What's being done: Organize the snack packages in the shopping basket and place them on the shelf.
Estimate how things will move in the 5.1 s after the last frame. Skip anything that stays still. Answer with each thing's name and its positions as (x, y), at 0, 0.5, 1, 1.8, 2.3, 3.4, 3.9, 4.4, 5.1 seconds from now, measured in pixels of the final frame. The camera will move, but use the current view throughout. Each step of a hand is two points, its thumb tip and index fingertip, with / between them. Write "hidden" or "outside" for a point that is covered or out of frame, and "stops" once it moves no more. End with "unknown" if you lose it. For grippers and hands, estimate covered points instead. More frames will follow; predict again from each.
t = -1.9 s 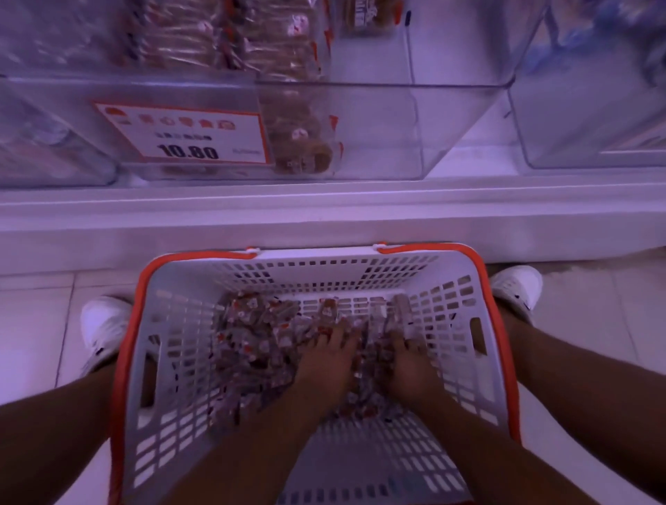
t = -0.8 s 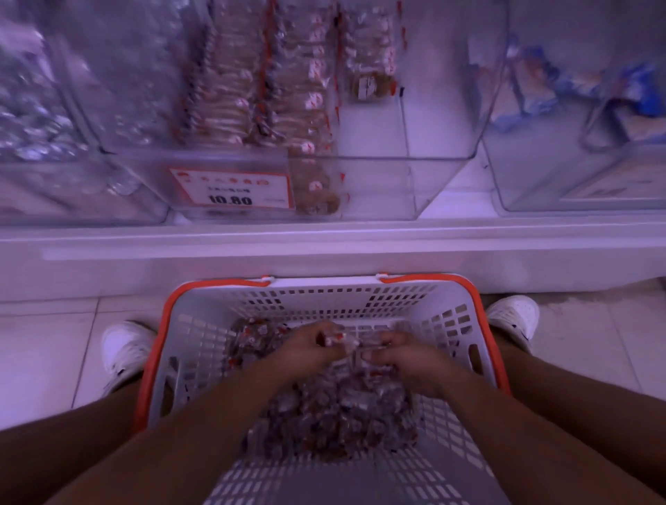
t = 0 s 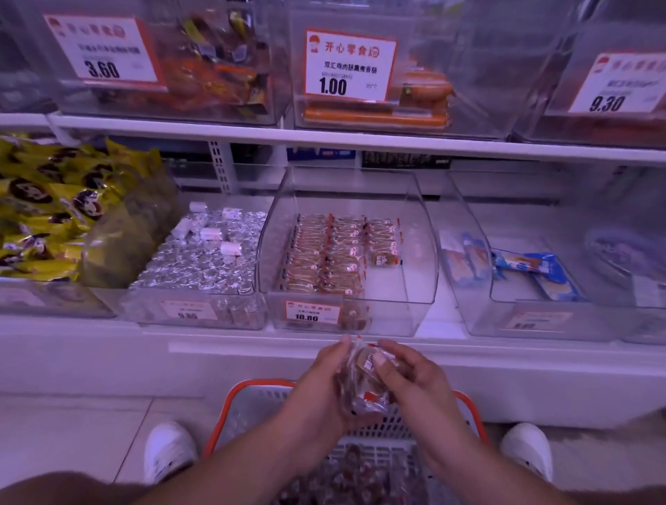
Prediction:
bunch of clear-wrapped brown snacks: (364, 379) (354, 361) (348, 351) (367, 298) (377, 236) (379, 258) (385, 263) (387, 273) (387, 273)
left hand: (355, 337)/(375, 352) (368, 350)/(365, 323) (370, 349)/(351, 323) (382, 301)/(387, 289) (397, 240)/(384, 242) (394, 266)/(399, 234) (401, 259)/(400, 223) outside outside/(346, 503)
right hand: (372, 355)/(373, 342) (376, 336)/(364, 346) (366, 345)/(338, 348) (394, 299)/(370, 290) (539, 238)/(487, 232) (496, 247)/(461, 240) (483, 270)/(469, 262) outside outside

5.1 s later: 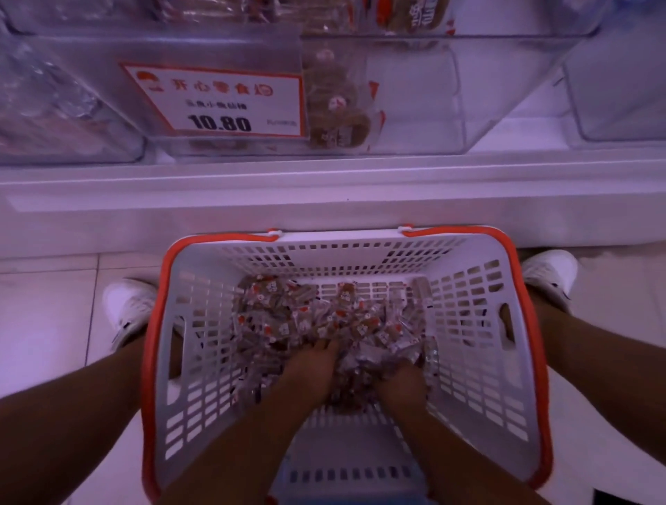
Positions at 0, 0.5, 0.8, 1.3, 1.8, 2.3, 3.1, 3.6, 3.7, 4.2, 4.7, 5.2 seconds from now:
bunch of clear-wrapped brown snacks: hidden hidden hidden hidden hidden (347, 318) (352, 349) (381, 258) (384, 250) (386, 229) (350, 233) (333, 242)
left hand: (336, 373)/(339, 335) (332, 396)/(328, 375) (339, 403)/(336, 377) (321, 396)/(331, 364) (328, 344)/(329, 348) (321, 327)/(320, 302) (381, 274)/(373, 233) (390, 191)/(367, 182) (371, 193)/(362, 196) (335, 217)/(327, 185) (339, 202)/(323, 183) (386, 195)/(356, 200)
right hand: (370, 372)/(383, 365) (344, 386)/(340, 375) (342, 371)/(342, 360) (375, 352)/(364, 310) (380, 345)/(373, 308) (365, 334)/(367, 327) (344, 310)/(319, 271) (395, 206)/(386, 215) (404, 206)/(397, 215) (444, 192)/(432, 209) (377, 200)/(358, 249) (342, 245)/(332, 276)

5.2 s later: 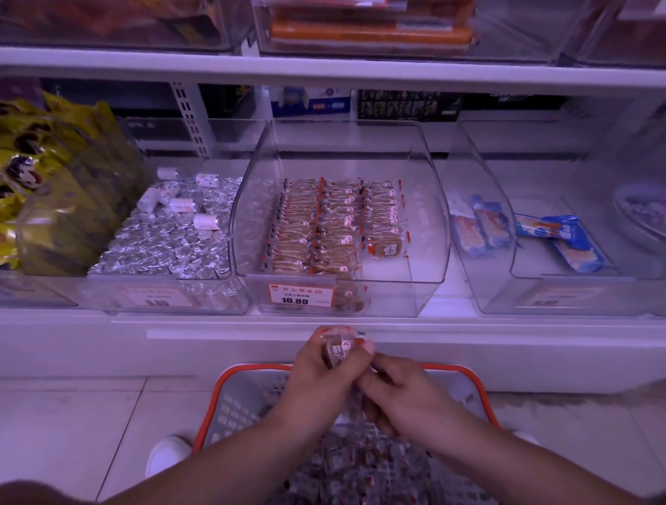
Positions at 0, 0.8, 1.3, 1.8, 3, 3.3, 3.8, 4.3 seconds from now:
bunch of clear-wrapped brown snacks: (346, 362) (341, 369) (339, 351) (327, 353) (360, 339) (377, 287) (441, 210) (394, 248)
left hand: (371, 339)/(358, 341) (338, 316)/(361, 336) (345, 317)/(340, 304) (329, 308)/(315, 295) (364, 318)/(351, 280) (402, 310)/(366, 260) (456, 230)/(437, 213) (403, 276)/(395, 240)
right hand: (350, 364)/(345, 381) (369, 365)/(358, 354) (374, 349)/(360, 359) (365, 380)/(352, 371) (361, 321)/(330, 320) (395, 313)/(386, 266) (470, 218)/(421, 217) (551, 201)/(501, 195)

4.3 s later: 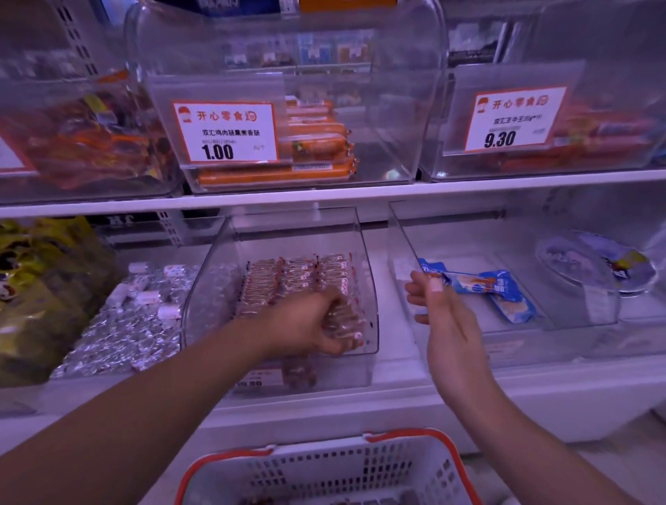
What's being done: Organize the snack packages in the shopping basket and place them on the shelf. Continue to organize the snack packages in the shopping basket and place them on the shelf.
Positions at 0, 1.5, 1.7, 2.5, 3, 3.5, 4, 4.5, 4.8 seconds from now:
bunch of clear-wrapped brown snacks: hidden hidden hidden hidden hidden hidden (337, 486) (289, 442) (298, 421)
left hand: (349, 348)/(342, 312) (300, 366)/(316, 356) outside outside outside outside (327, 489)/(331, 494) (303, 437)/(307, 432) (313, 415)/(320, 399)
right hand: (439, 280)/(410, 273) (410, 429)/(399, 425) outside outside outside outside (362, 485)/(349, 475) (303, 474)/(299, 473) (320, 410)/(311, 405)

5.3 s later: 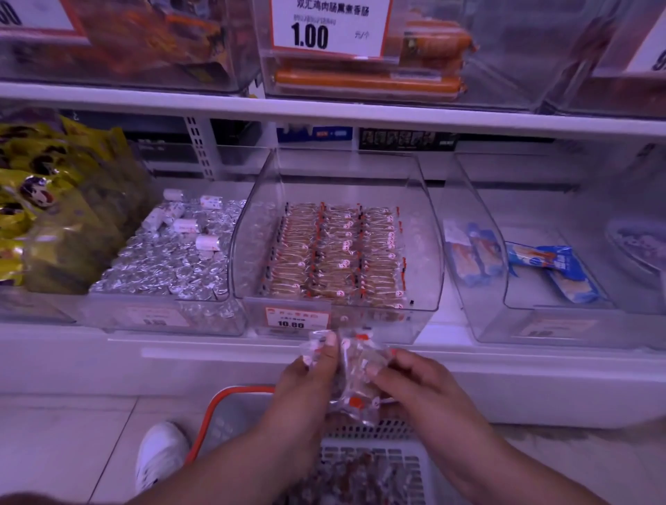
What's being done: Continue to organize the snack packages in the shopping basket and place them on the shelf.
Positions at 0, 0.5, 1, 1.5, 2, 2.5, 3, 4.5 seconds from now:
bunch of clear-wrapped brown snacks: (338, 367) (340, 364) (362, 351) (380, 248) (388, 294) (386, 301) (392, 305) (386, 313)
single clear-wrapped brown snack: hidden hidden (385, 369) (476, 273) (481, 272) (468, 278) (463, 279) (453, 282)
left hand: (338, 331)/(362, 354) (362, 353)/(364, 358) (387, 360)/(393, 335) (384, 271)/(382, 248) (399, 304)/(397, 298) (382, 304)/(391, 301) (400, 303)/(377, 307) (335, 302)/(344, 301)
right hand: (366, 370)/(358, 375) (355, 377)/(342, 378) (377, 350)/(363, 350) (486, 264)/(476, 267) (491, 263)/(485, 264) (477, 269)/(469, 268) (472, 270)/(465, 270) (460, 270)/(454, 272)

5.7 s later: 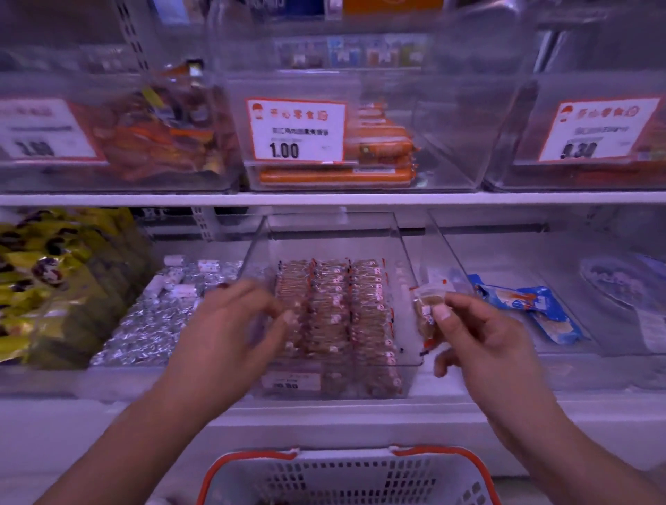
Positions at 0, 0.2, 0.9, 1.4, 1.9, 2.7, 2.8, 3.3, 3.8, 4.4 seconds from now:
single clear-wrapped brown snack: (430, 312) (319, 269) (295, 252) (290, 261) stops
bunch of clear-wrapped brown snacks: hidden hidden hidden hidden hidden outside outside (288, 494) (313, 488) (295, 449)
left hand: (290, 313)/(281, 323) (233, 323)/(228, 291) (242, 324)/(234, 279) (235, 334)/(237, 296) outside outside/(196, 484) outside/(201, 480) outside/(294, 450) (307, 466)/(312, 425) (291, 457)/(288, 439)
right hand: (434, 310)/(426, 300) (324, 272)/(319, 255) (308, 261)/(301, 244) (312, 249)/(305, 243) outside outside outside (297, 447)/(295, 445) (306, 458)/(316, 432) (316, 433)/(310, 436)

